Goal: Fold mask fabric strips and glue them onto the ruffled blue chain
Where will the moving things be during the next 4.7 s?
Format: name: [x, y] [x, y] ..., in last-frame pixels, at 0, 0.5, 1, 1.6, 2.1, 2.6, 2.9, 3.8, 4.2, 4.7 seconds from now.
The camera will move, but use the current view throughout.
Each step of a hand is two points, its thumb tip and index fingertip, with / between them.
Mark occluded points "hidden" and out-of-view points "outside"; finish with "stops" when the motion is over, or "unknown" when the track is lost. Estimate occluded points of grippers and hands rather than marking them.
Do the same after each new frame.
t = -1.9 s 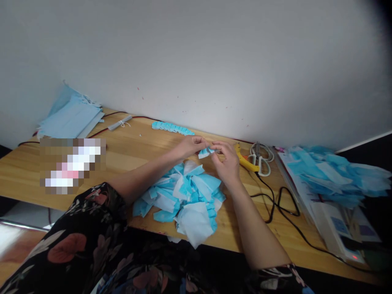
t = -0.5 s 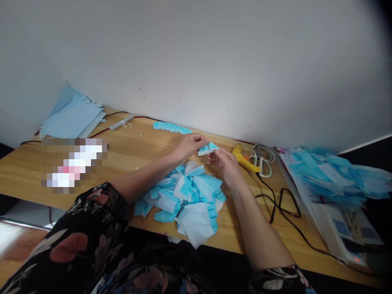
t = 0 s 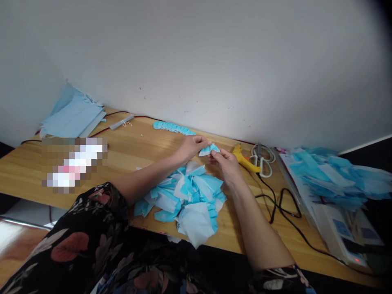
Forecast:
small blue and white fabric piece: [209, 149] [209, 149] [212, 151] [214, 151] [214, 151] [212, 150] [209, 146] [203, 142] stops
yellow hot glue gun: [244, 161] [244, 161] [244, 161] [244, 161] [244, 161] [244, 161] [244, 161] [237, 146] [231, 147] [227, 150]
left hand: [215, 142]/[207, 148] [215, 141]/[208, 147] [215, 141]/[209, 147] [215, 144]/[211, 150] [214, 147]/[209, 151] [211, 145]/[208, 149] [207, 142]/[203, 146] [203, 138]/[199, 141] stops
right hand: [211, 151]/[209, 154] [212, 151]/[209, 154] [211, 152]/[211, 155] [213, 152]/[212, 156] [214, 152]/[213, 156] [220, 146]/[215, 151] [241, 146]/[237, 144] [242, 147]/[235, 150] [234, 151]/[227, 155] [227, 154]/[221, 155]

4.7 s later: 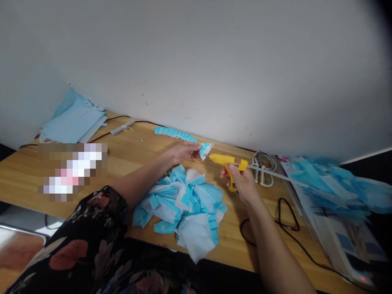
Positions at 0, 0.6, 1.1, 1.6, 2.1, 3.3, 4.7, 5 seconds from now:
right hand: [228, 164]/[222, 164] [228, 164]/[224, 166] [234, 163]/[227, 160] [232, 163]/[226, 163] [235, 162]/[229, 162] [230, 164]/[225, 163] [235, 171]/[236, 152] [235, 173]/[232, 155]

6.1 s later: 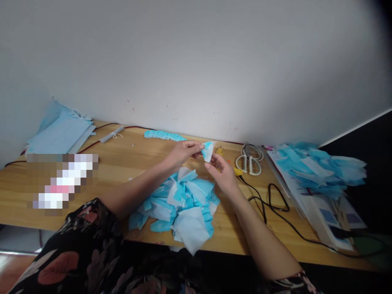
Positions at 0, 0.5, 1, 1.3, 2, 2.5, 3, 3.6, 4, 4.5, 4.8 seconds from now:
small blue and white fabric piece: [208, 150] [209, 152] [211, 154] [211, 155] [212, 158] [210, 160] [210, 164] stops
left hand: [206, 146]/[204, 151] [207, 149]/[206, 153] [210, 152]/[207, 156] [210, 154]/[209, 156] [211, 156]/[207, 162] [211, 156]/[203, 162] [212, 161]/[203, 165] [207, 157]/[202, 163] stops
right hand: [204, 163]/[205, 155] [204, 163]/[206, 157] [207, 161]/[210, 159] [209, 160]/[211, 161] [213, 160]/[213, 163] [222, 155]/[217, 152] [216, 158]/[215, 159] [214, 160]/[212, 161] [217, 159]/[212, 161] [215, 160]/[213, 162] [213, 160]/[216, 160]

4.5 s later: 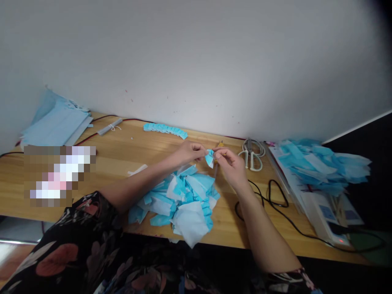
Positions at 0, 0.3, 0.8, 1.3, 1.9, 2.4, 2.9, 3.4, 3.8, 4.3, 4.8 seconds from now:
small blue and white fabric piece: [209, 158] [210, 158] [211, 159] [212, 158] [210, 159] [210, 160] [210, 159] [209, 160] [207, 163] [205, 158] [202, 145]
left hand: [210, 152]/[205, 158] [210, 152]/[205, 158] [212, 153]/[205, 159] [210, 147]/[205, 157] [211, 149]/[205, 157] [208, 153]/[205, 157] [210, 149]/[207, 157] [209, 153]/[206, 159] [212, 154]/[208, 159] [207, 149]/[204, 154] [203, 137]/[199, 144]
right hand: [216, 155]/[214, 157] [215, 154]/[218, 155] [215, 155]/[217, 147] [217, 154]/[219, 146] [214, 156]/[216, 147] [213, 156]/[215, 146] [214, 156]/[216, 146] [212, 157]/[214, 147] [211, 158]/[212, 147] [219, 153]/[220, 144] [227, 164]/[224, 148]

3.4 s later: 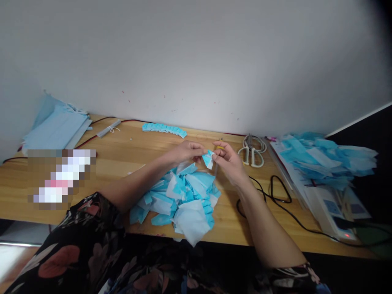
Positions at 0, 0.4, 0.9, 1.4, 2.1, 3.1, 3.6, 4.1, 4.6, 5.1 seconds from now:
small blue and white fabric piece: [208, 158] [207, 161] [204, 156] [201, 144] [193, 139] [195, 139] [197, 142] [197, 140] [198, 140] [205, 148]
left hand: [208, 151]/[205, 157] [211, 151]/[208, 157] [206, 147]/[203, 152] [201, 135]/[198, 142] [192, 130]/[191, 138] [193, 131]/[192, 138] [198, 135]/[195, 141] [196, 132]/[194, 139] [197, 132]/[195, 139] [205, 139]/[203, 145]
right hand: [211, 155]/[213, 144] [210, 156]/[211, 145] [219, 150]/[219, 141] [227, 162]/[224, 146] [235, 144]/[225, 147] [227, 148]/[219, 145] [227, 149]/[218, 146] [226, 150]/[218, 146] [227, 159]/[223, 141] [217, 153]/[215, 147]

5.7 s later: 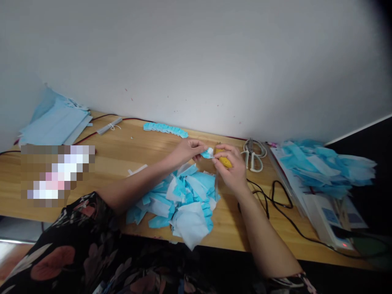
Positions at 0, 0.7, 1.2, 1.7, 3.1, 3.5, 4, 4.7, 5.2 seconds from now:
left hand: [209, 147]/[207, 153] [212, 152]/[210, 156] [215, 155]/[214, 154] [211, 157]/[207, 157] [213, 153]/[208, 155] [211, 155]/[205, 157] [212, 155]/[205, 155] [214, 156]/[208, 159] [210, 160]/[207, 161]
right hand: [214, 158]/[214, 158] [214, 157]/[216, 148] [217, 156]/[219, 146] [216, 157]/[217, 146] [216, 158]/[214, 145] [221, 156]/[215, 144] [216, 158]/[214, 146] [215, 158]/[215, 143] [220, 155]/[217, 145]

